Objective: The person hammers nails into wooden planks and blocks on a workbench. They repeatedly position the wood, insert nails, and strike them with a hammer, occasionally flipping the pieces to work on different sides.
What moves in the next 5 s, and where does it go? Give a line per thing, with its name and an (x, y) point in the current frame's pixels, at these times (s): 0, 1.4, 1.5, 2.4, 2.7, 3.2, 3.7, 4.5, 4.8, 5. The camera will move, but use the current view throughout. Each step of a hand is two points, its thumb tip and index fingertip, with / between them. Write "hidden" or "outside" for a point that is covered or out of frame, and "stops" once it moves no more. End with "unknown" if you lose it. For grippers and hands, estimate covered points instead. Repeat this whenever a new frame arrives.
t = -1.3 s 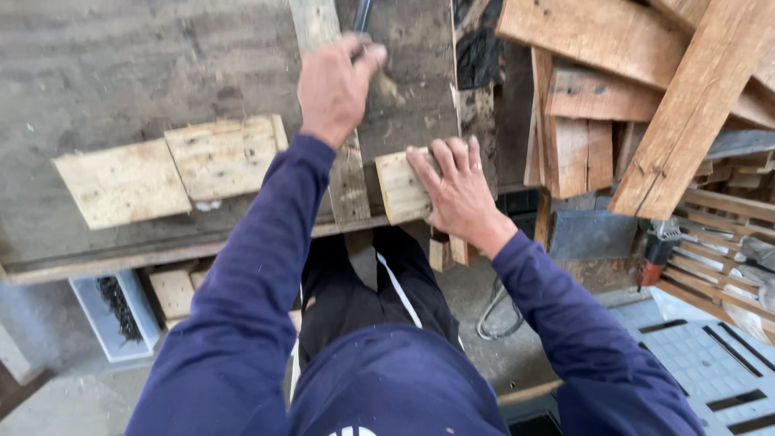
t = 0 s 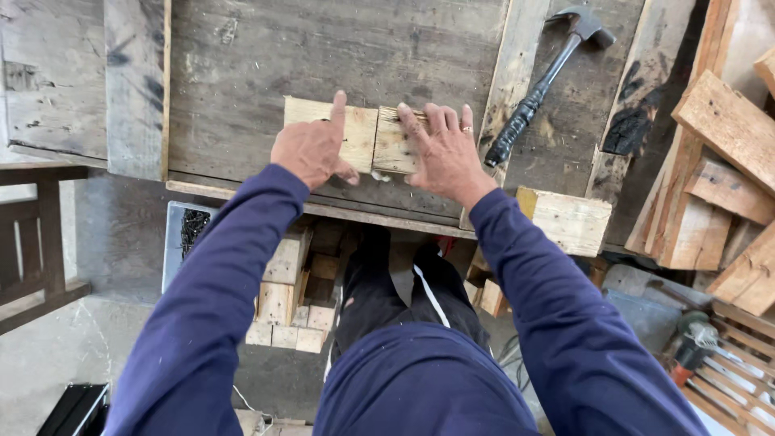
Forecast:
long cracked wooden plank: (751, 269) (751, 269) (751, 269) outside outside (514, 225) (499, 222) (506, 193) (497, 199) (479, 212)
pale wooden block: (329, 133) (301, 181) (297, 180) (314, 192) stops
pale wooden block: (409, 140) (429, 203) (430, 203) (587, 264) stops
left hand: (357, 186)/(334, 94) (314, 223)/(308, 141) (350, 234)/(335, 155) (521, 229)/(531, 236) (612, 225)/(605, 230) (478, 220)/(454, 252) (486, 242)/(492, 167) (497, 167)/(450, 154) (490, 166)/(437, 158) (480, 195)/(447, 169)
right hand: (408, 184)/(401, 99) (433, 234)/(421, 175) (431, 230)/(421, 175) (758, 271)/(757, 264) (728, 272)/(755, 270) (599, 256)/(642, 233) (610, 252)/(601, 242) (631, 199)/(631, 185) (627, 210)/(620, 199) (591, 243)/(600, 232)

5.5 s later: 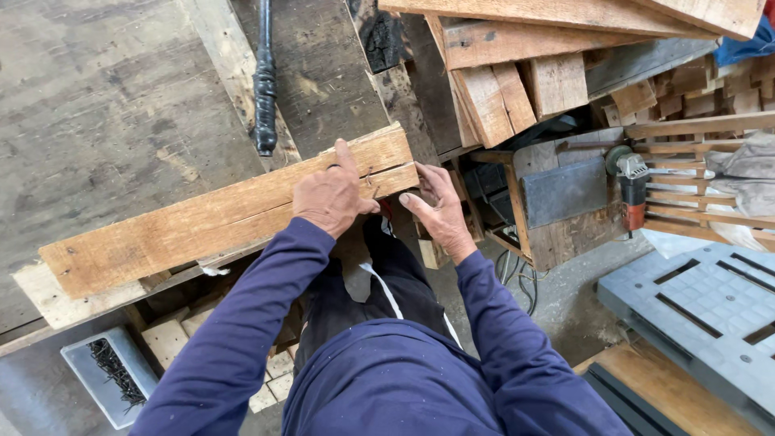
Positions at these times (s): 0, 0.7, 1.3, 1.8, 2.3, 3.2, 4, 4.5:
claw hammer with black grip: (264, 61) (264, 61) (264, 61) (264, 61) (264, 61) (274, 19) (444, 253) (449, 260)
long cracked wooden plank: (236, 214) (242, 216) (242, 219) (246, 226) (245, 227) (245, 220) stops
handful of dark nails: hidden hidden hidden hidden hidden (279, 229) (299, 242) (345, 177)
left hand: (381, 211)/(336, 138) (381, 205)/(333, 145) (332, 221)/(289, 161) (339, 228)/(296, 157) (397, 197)/(358, 135) (263, 200)/(277, 191) (289, 210)/(301, 219) (367, 169)/(368, 174)
right hand: (404, 197)/(415, 164) (414, 178)/(411, 168) (416, 173)/(415, 165) (419, 174)/(416, 169) (416, 173)/(417, 168) (252, 36)/(263, 39) (383, 289)/(391, 291) (424, 294)/(429, 296)

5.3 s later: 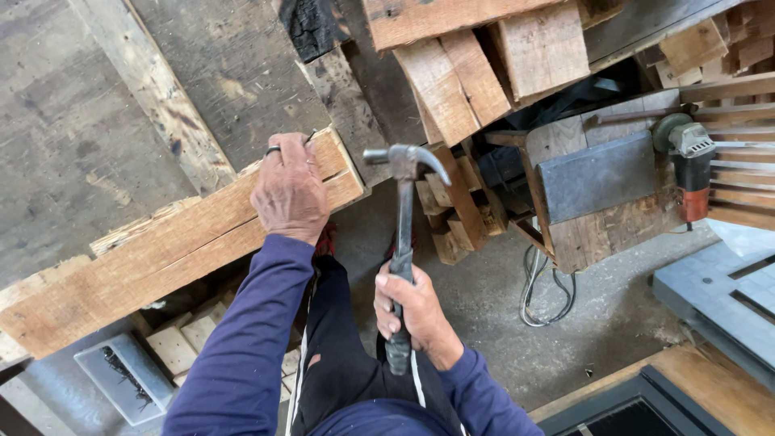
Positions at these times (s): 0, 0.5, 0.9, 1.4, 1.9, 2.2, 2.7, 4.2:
claw hammer with black grip: (403, 236) (412, 274) (420, 280) (419, 278) (464, 266) (515, 270) (458, 259) (414, 247)
long cracked wooden plank: (182, 242) (187, 242) (187, 242) (187, 242) (174, 249) (170, 251) (172, 250) (152, 256)
handful of dark nails: (277, 179) (284, 168) (282, 164) (281, 159) (279, 153) (270, 149) (255, 143) (298, 148)
left hand: (312, 146)/(304, 142) (316, 156)/(314, 151) (342, 190)/(346, 178) (347, 188)/(350, 179) (287, 142)/(295, 134) (259, 135)/(271, 121) (261, 134)/(257, 125) (316, 146)/(310, 133)
right hand: (382, 276)/(387, 284) (381, 319)/(386, 323) (376, 342)/(381, 328) (372, 325)/(378, 320) (416, 334)/(409, 326) (388, 314)/(392, 319) (352, 300)/(370, 295) (389, 291)/(398, 297)

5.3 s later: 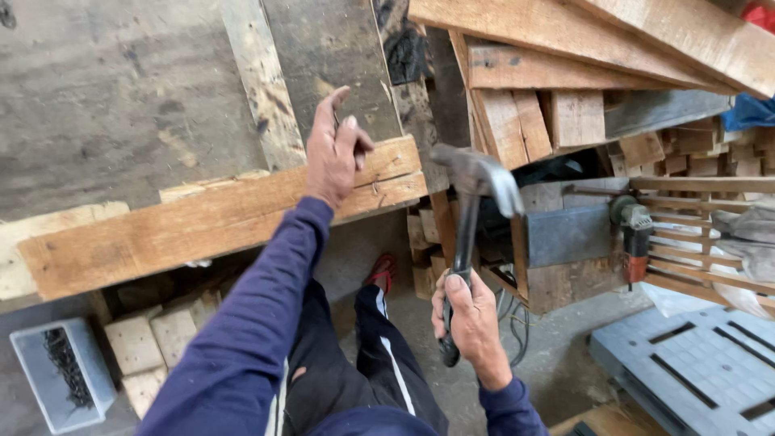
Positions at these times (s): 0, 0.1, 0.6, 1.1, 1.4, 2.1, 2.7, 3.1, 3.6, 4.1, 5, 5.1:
claw hammer with black grip: (465, 242) (470, 257) (437, 269) (520, 267) (439, 230) (652, 267) (447, 233) (423, 250) (422, 268) (414, 266) (394, 244) (415, 243)
long cracked wooden plank: (228, 218) (228, 218) (232, 222) (221, 220) (216, 222) (219, 219) (217, 221) (218, 221) (222, 218) (222, 218) (214, 215) (212, 217)
handful of dark nails: hidden hidden hidden hidden hidden hidden hidden (317, 146) hidden hidden (281, 142) (283, 142)
left hand: (349, 123)/(352, 102) (354, 111)/(356, 119) (386, 209)/(355, 153) (391, 207)/(363, 141) (396, 205)/(369, 141) (394, 200)/(369, 139) (338, 134)/(335, 119) (343, 132)/(336, 143) (338, 159)/(344, 159) (356, 166)/(354, 157) (291, 130)/(290, 128) (291, 129)/(290, 129)
right hand: (451, 275)/(443, 285) (453, 293)/(444, 299) (431, 296)/(427, 308) (520, 324)/(474, 301) (437, 256)/(442, 273) (605, 292)/(565, 256) (441, 264)/(436, 276) (420, 273)/(418, 288) (413, 291)/(409, 307) (404, 292)/(402, 305) (404, 276)/(405, 293) (416, 270)/(415, 286)

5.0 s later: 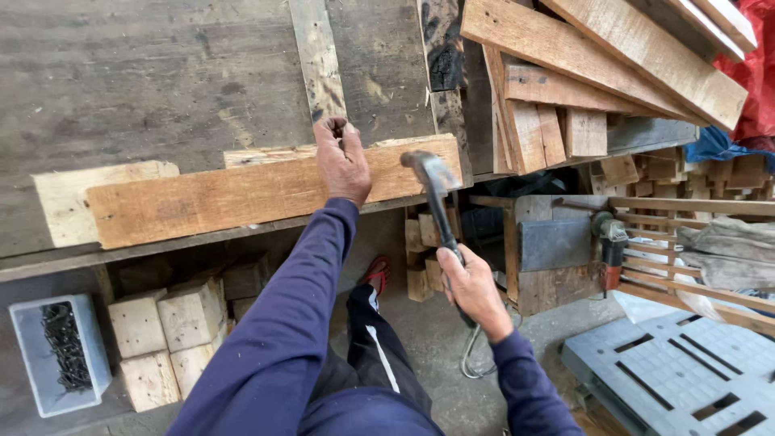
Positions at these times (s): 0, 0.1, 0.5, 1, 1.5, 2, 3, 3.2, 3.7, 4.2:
claw hammer with black grip: (443, 224) (459, 225) (438, 227) (436, 226) (465, 238) (452, 246) (443, 250) (446, 254) (452, 259) (476, 250)
handful of dark nails: (338, 131) (340, 131) (339, 133) (347, 131) (357, 196) (378, 236) (379, 168) (387, 172) (368, 157) (345, 138)
left hand: (349, 120)/(347, 120) (350, 120)/(347, 120) (349, 122)/(348, 123) (355, 118)/(359, 127) (326, 164)/(347, 171) (364, 214)/(371, 206) (398, 172)/(397, 169) (405, 177)/(405, 167) (406, 184)/(409, 175) (352, 123)/(344, 120)
right hand: (453, 251)/(448, 269) (461, 248)/(455, 264) (441, 247)/(438, 262) (436, 257)/(433, 265) (453, 272)/(446, 284) (446, 266)/(442, 280) (430, 272)/(425, 285) (432, 275)/(428, 288) (444, 286)/(443, 294) (474, 278)/(463, 289)

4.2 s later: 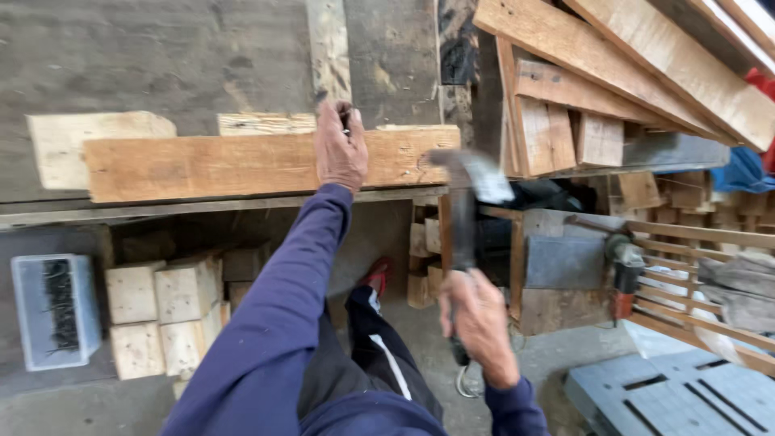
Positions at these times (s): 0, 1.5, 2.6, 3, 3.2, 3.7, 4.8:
claw hammer with black grip: (463, 242) (424, 249) (373, 59) stops
long cracked wooden plank: (274, 163) (269, 163) (272, 167) (274, 162) (273, 164) (212, 148) (202, 155)
pale wooden block: (79, 140) (79, 140) (79, 140) (79, 140) (79, 140) (79, 140) (86, 156)
pale wooden block: (266, 124) (266, 124) (266, 124) (267, 121) (255, 100) (209, 66) (209, 66)
left hand: (353, 105)/(346, 102) (360, 103)/(355, 102) (179, 187)/(205, 191) (255, 178)/(273, 171) (250, 170)/(271, 162) (32, 155)/(40, 164) (87, 149)/(107, 137)
right hand: (462, 276)/(451, 288) (416, 277)/(412, 290) (340, 108)/(337, 81) (283, 114)/(286, 105) (265, 76)/(267, 67) (208, 198)/(171, 131) (178, 223)/(129, 165)

